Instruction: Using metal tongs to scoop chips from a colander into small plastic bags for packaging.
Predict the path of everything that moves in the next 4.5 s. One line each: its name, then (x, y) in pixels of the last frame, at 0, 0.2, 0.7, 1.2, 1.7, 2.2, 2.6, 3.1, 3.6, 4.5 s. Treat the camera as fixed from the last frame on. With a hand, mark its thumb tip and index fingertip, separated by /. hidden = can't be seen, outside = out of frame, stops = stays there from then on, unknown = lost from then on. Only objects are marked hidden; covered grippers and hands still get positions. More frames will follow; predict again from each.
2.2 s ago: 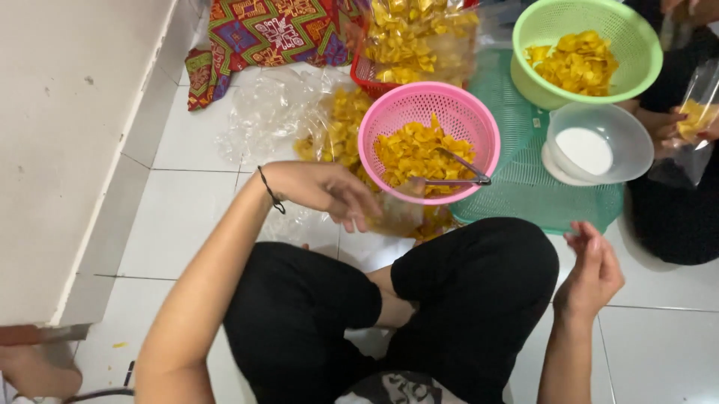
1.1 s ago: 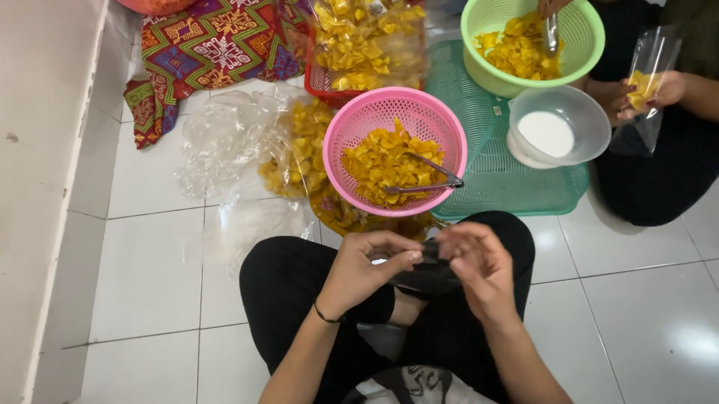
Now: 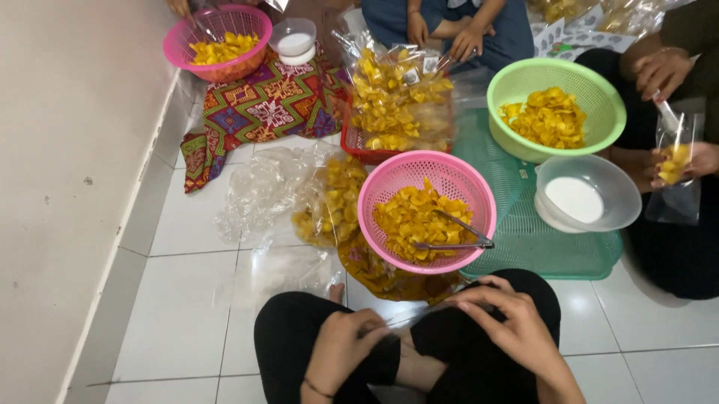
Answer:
small clear plastic bag: (413, 316) (401, 319) (387, 270) (389, 284) (363, 245) (411, 251) (402, 245) (405, 242) (410, 236) (387, 219)
metal tongs: (458, 237) (458, 237) (458, 237) (458, 237) (458, 237) (458, 237) (458, 237) (458, 237) (458, 237) (479, 223)
right hand: (444, 313)/(437, 305) (442, 304)/(432, 292) (430, 312)/(412, 288) (419, 329)/(401, 311) (419, 320)/(401, 285) (434, 309)/(416, 276) (437, 304)/(416, 267) (431, 317)/(417, 265) (478, 267)/(482, 234) (493, 243)/(489, 233)

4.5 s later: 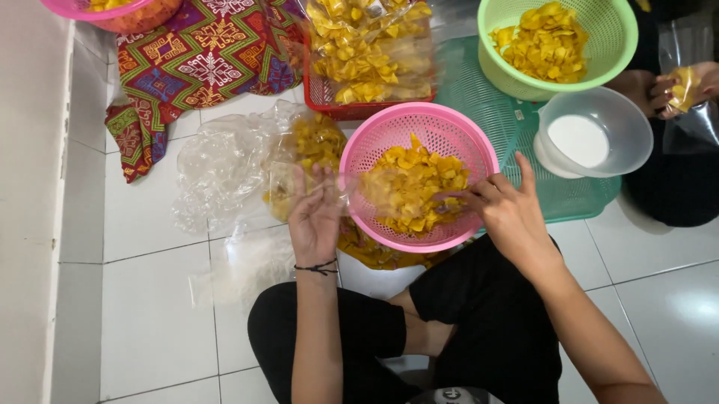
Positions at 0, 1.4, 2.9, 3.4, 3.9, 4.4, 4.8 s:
small clear plastic bag: (354, 193) (371, 182) (375, 172) (370, 177) (368, 181) (376, 177) (377, 176)
metal tongs: (458, 200) (453, 190) (459, 178) (478, 180) (452, 180) (429, 174) (430, 172)
left hand: (320, 193)/(298, 163) (343, 175)/(324, 142) (329, 163)/(311, 144) (337, 167)/(322, 139) (348, 174)/(332, 147) (354, 179)/(344, 148) (347, 174)/(341, 147)
right hand: (470, 204)/(464, 194) (473, 196)/(466, 187) (474, 182)/(465, 180) (501, 194)/(498, 177) (472, 180)/(460, 179) (446, 175)/(437, 174) (456, 176)/(446, 169)

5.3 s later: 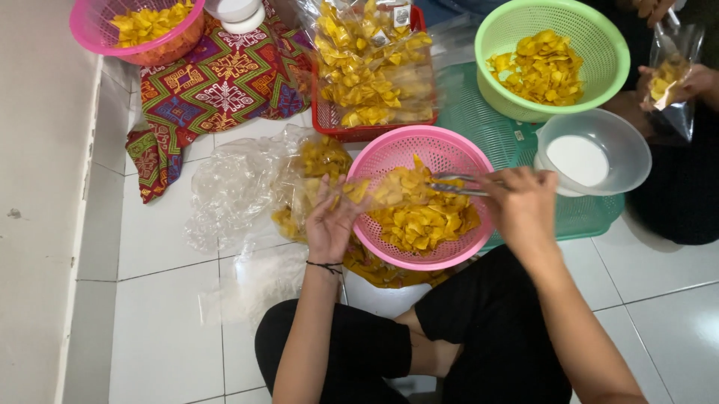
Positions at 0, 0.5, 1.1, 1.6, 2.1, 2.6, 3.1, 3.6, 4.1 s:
metal tongs: (470, 185) (451, 184) (498, 200) (428, 195) (430, 190) (504, 173) (440, 175) (440, 189) (483, 186)
left hand: (333, 198)/(326, 173) (334, 199)/(326, 173) (339, 203)/(334, 177) (358, 201)/(351, 171) (347, 198)/(347, 174) (338, 200)/(331, 175) (334, 199)/(328, 178) stops
right hand: (484, 194)/(477, 178) (456, 187)/(452, 184) (519, 212)/(519, 195) (449, 197)/(438, 195) (450, 201)/(443, 188) (505, 199)/(515, 166) (447, 189)/(446, 173) (453, 198)/(450, 186) (493, 205)/(496, 183)

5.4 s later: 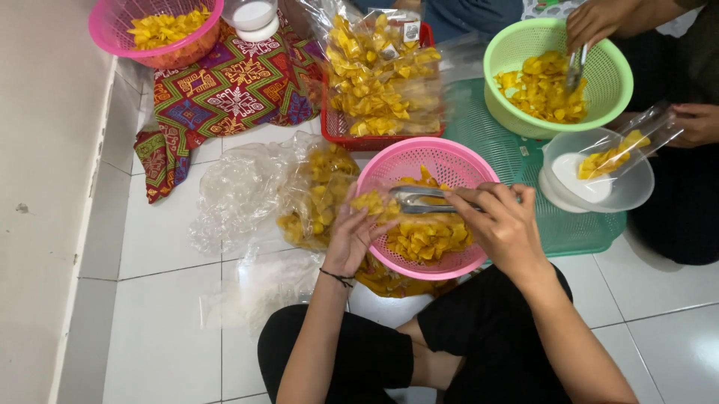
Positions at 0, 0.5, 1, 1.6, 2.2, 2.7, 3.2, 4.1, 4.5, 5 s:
metal tongs: (438, 200) (438, 206) (512, 183) (484, 196) (531, 212) (515, 218) (459, 209) (518, 190) (490, 208) (483, 201)
left hand: (367, 208)/(357, 183) (371, 210)/(346, 182) (359, 210)/(331, 181) (356, 209)/(333, 184) (358, 211)/(336, 179) (358, 209)/(336, 179) (366, 208)/(347, 180) (355, 203)/(337, 180) stops
right hand: (464, 202)/(447, 198) (464, 205)/(450, 206) (527, 201)/(525, 174) (489, 197)/(486, 199) (549, 231)/(554, 209) (541, 237)/(543, 216) (481, 213)/(475, 204) (531, 207)/(527, 186) (500, 207)/(497, 203) (493, 199)/(492, 202)

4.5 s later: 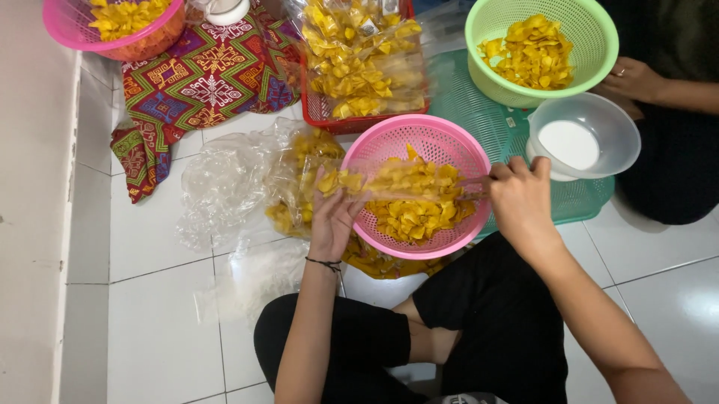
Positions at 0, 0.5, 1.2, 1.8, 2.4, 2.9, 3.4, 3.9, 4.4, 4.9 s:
metal tongs: (477, 189) (470, 182) (475, 186) (473, 181) (461, 185) (504, 174) (506, 179) (430, 179) (484, 168) (473, 175)
left hand: (339, 193)/(322, 171) (338, 194)/(323, 172) (337, 194)/(323, 172) (337, 193)/(322, 170) (338, 191)/(323, 169) (339, 192)/(324, 168) (339, 193)/(324, 169) (347, 189)/(333, 193) (335, 186)/(324, 188) (330, 188)/(322, 190)
right hand: (488, 187)/(484, 183) (480, 179)/(479, 182) (484, 183)/(483, 185) (489, 180)/(480, 178) (474, 189)/(471, 182) (515, 195)/(524, 170) (522, 200)/(537, 175) (451, 183)/(446, 177) (498, 184)/(496, 165) (484, 174)/(482, 172)

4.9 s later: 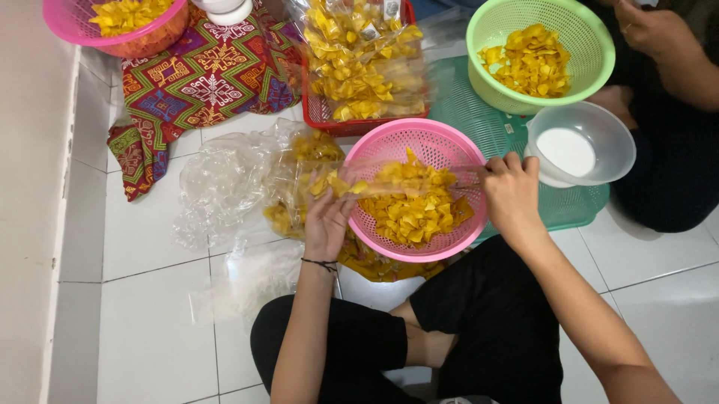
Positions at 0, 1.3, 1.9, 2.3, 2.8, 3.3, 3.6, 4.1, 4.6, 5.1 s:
metal tongs: (472, 177) (465, 175) (474, 169) (501, 166) (451, 179) (411, 177) (470, 163) (456, 195) (451, 191) (461, 186)
left hand: (331, 189)/(323, 191) (327, 189)/(325, 191) (328, 191)/(319, 191) (329, 194)/(325, 180) (340, 191)/(328, 183) (342, 188)/(338, 190) (332, 189)/(329, 200) stops
right hand: (483, 177)/(480, 175) (467, 172)/(471, 174) (486, 164)/(486, 168) (526, 166)/(523, 158) (477, 173)/(464, 175) (438, 177)/(425, 173) (494, 177)/(487, 163) (476, 203)/(470, 191) (461, 193)/(457, 190) (480, 190)/(473, 187)

